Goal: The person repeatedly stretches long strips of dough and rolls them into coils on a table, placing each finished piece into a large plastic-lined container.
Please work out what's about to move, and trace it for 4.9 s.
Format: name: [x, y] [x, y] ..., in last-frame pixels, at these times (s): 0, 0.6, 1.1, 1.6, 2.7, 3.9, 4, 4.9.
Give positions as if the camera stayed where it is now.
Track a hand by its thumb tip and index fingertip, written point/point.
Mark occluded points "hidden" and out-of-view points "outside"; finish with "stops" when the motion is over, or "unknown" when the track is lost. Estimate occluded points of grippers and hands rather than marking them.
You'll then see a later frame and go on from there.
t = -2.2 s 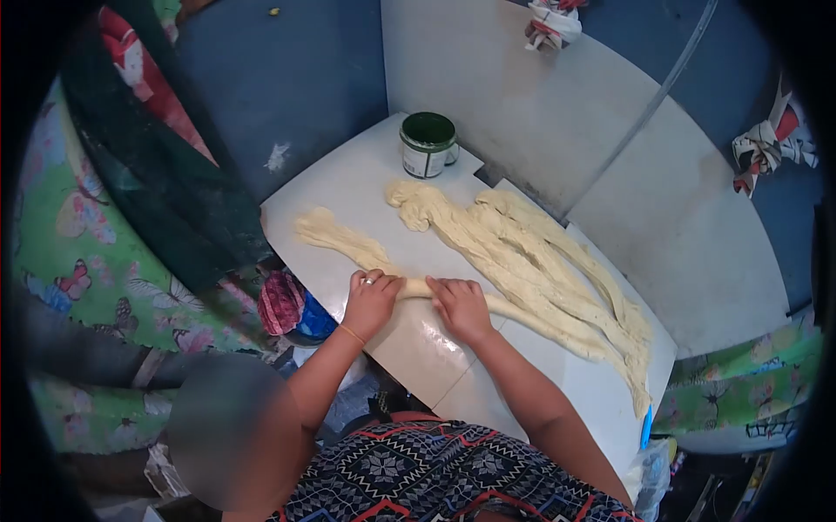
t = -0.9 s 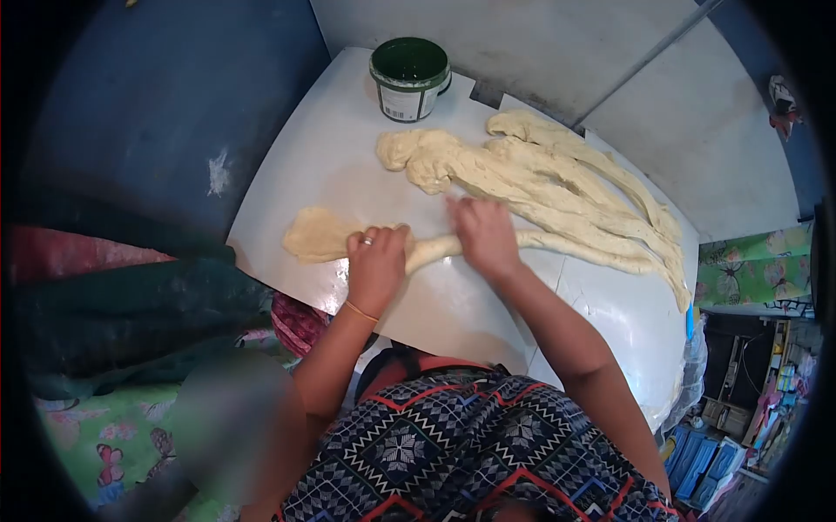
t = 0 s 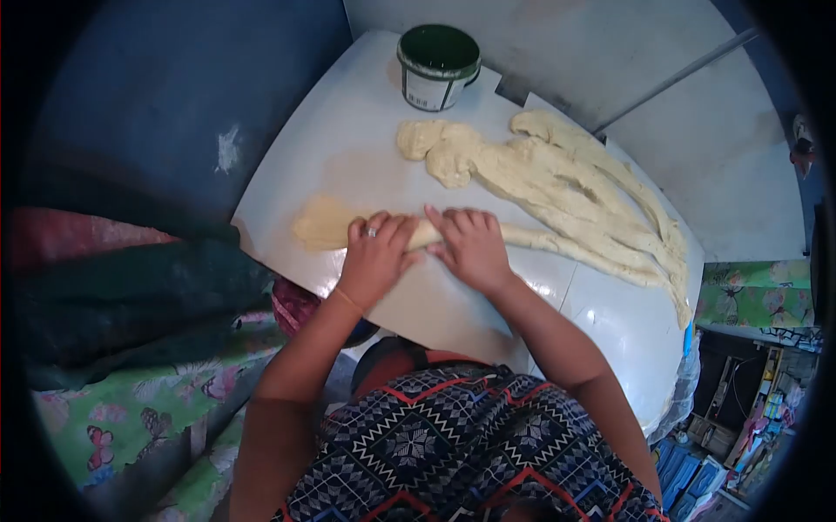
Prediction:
rolled dough rope: [477, 234] [470, 238] [470, 223] [463, 238] [461, 222] [472, 225] [474, 220] [548, 247]
left hand: [415, 246]/[413, 221] [391, 244]/[388, 221] [380, 227]/[371, 211] [371, 286]/[368, 271] [330, 236]/[328, 214] [305, 239]/[294, 235] [301, 216]/[286, 203] [395, 268]/[374, 230]
right hand: [433, 247]/[428, 212] [413, 255]/[405, 223] [418, 218]/[405, 191] [415, 257]/[407, 241] [370, 242]/[360, 205] [361, 217]/[367, 203] [359, 204]/[354, 192] [467, 231]/[479, 196]

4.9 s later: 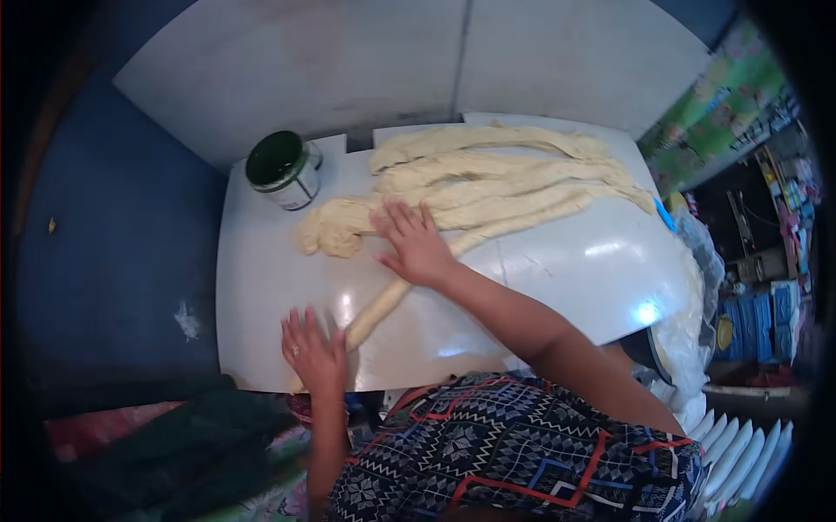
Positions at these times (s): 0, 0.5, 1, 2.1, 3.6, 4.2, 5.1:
rolled dough rope: [452, 248] [475, 251] [481, 304] [549, 320] [725, 349] hidden hidden
long flat dough strip: [483, 215] [483, 215] [483, 215] [483, 215] [483, 215] [483, 215] [503, 208]
left hand: [342, 342]/[311, 323] [365, 283]/[342, 251] [443, 375]/[426, 338] [449, 334]/[433, 306] [737, 328]/[744, 320] [693, 313]/[702, 295] [558, 254]/[543, 220]
right hand: [376, 282]/[368, 249] [433, 270]/[428, 228] [524, 324]/[521, 290] [670, 261]/[680, 252] [737, 341]/[742, 329] [696, 305]/[705, 291] [653, 218]/[657, 217]

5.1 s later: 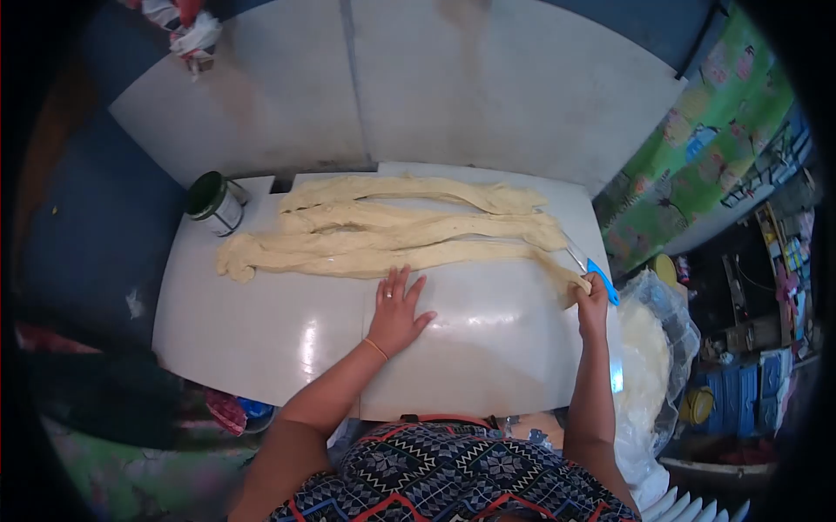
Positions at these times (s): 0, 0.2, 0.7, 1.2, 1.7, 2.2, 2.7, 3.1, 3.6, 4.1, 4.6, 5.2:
long flat dough strip: [411, 260] [459, 261] [436, 391] [425, 357] [407, 350] [416, 349] [422, 342] [411, 352] [395, 346] [398, 351] [392, 350] [444, 350]
small dough lump: hidden hidden hidden hidden hidden hidden hidden [413, 322] [438, 279] stops
left hand: [434, 315]/[422, 277] [446, 296]/[444, 254] [441, 392]/[462, 358] [448, 380]/[457, 350] [482, 368]/[483, 337] [473, 375]/[474, 357] [500, 361]/[503, 350] [429, 328]/[428, 318] [429, 341]/[437, 310] [484, 387]/[501, 366] [474, 380]/[481, 362] [554, 376]/[572, 358]
right hand: [573, 285]/[582, 284] [672, 383]/[676, 361] [699, 395]/[692, 380] [649, 375]/[650, 355] [521, 375]/[530, 358] [565, 390]/[568, 372] [536, 377]/[540, 356] [583, 382]/[597, 359] [501, 376]/[504, 348] [550, 383]/[555, 373] [527, 394]/[540, 384] [628, 360]/[628, 351]

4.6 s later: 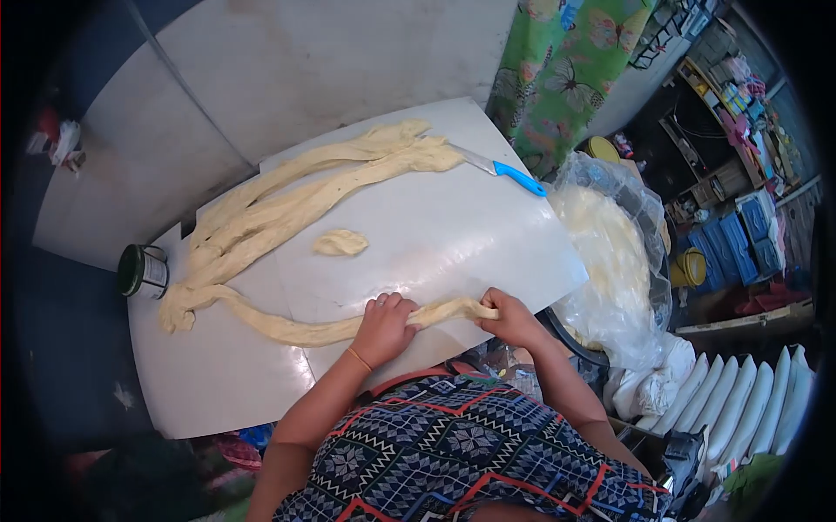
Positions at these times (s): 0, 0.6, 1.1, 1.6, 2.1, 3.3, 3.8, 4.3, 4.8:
long flat dough strip: [346, 330] [404, 305] [428, 300] [419, 303] [413, 303] [379, 307] [373, 307] [362, 306] [341, 307]
left hand: [416, 327]/[414, 306] [498, 292]/[510, 266] [509, 304]/[498, 267] [549, 303]/[541, 266] [553, 304]/[547, 270] [507, 315]/[488, 289] [504, 317]/[489, 292] [497, 328]/[487, 299] [404, 344]/[382, 315]
right hand: [479, 320]/[490, 305] [582, 247]/[578, 238] [530, 295]/[516, 260] [544, 242]/[536, 217] [503, 227]/[493, 198] [440, 251]/[429, 218] [406, 268]/[388, 239] [378, 270]/[362, 239] [350, 280]/[334, 250]

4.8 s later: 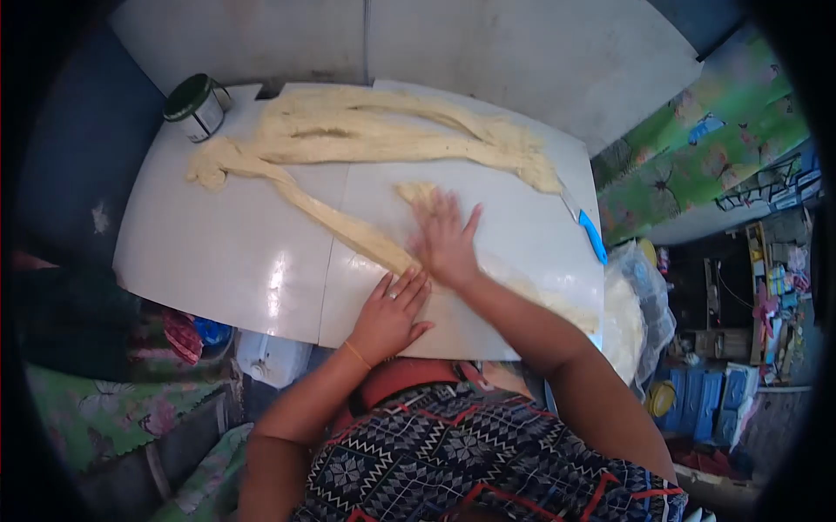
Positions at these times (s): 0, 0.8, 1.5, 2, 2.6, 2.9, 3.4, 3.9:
long flat dough strip: [389, 256] [360, 231] [307, 294] [286, 289] [294, 286] [312, 289] [297, 290] [255, 278]
left hand: [430, 324]/[426, 285] [308, 209]/[304, 184] [231, 197]/[212, 190] [101, 208]/[104, 193] [283, 320]/[281, 280] [342, 336]/[347, 302] [336, 343]/[340, 317] [267, 315]/[258, 290]
right hand: [412, 235]/[415, 199] [371, 250]/[379, 223] [280, 318]/[276, 272] [280, 316]/[272, 270] [301, 260]/[304, 216] [333, 255]/[331, 216] [285, 252]/[283, 215] [238, 251]/[228, 217]

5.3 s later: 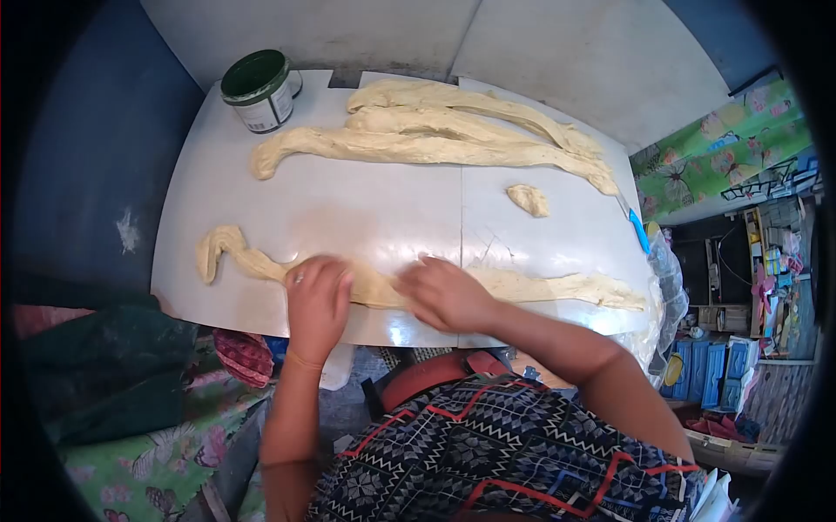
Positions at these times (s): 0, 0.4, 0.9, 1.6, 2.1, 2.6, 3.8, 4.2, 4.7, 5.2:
long flat dough strip: [411, 288] [457, 287] [508, 288] [553, 288] [581, 290] [599, 289] stops
left hand: [357, 280]/[350, 263] [446, 243]/[452, 199] [498, 253]/[514, 219] [569, 256]/[589, 239] [581, 261]/[593, 242] [594, 249]/[606, 231] [642, 283]/[648, 271] [635, 324]/[643, 309] [639, 308]/[638, 301] [636, 310]/[638, 306]
right hand: [408, 306]/[392, 276] [451, 337]/[440, 307] [504, 335]/[506, 309] [536, 332]/[541, 311] [582, 334]/[587, 314] [621, 314]/[625, 297] [656, 297]/[659, 284] [646, 282]/[655, 263] [646, 305]/[645, 291] [644, 308]/[641, 300]

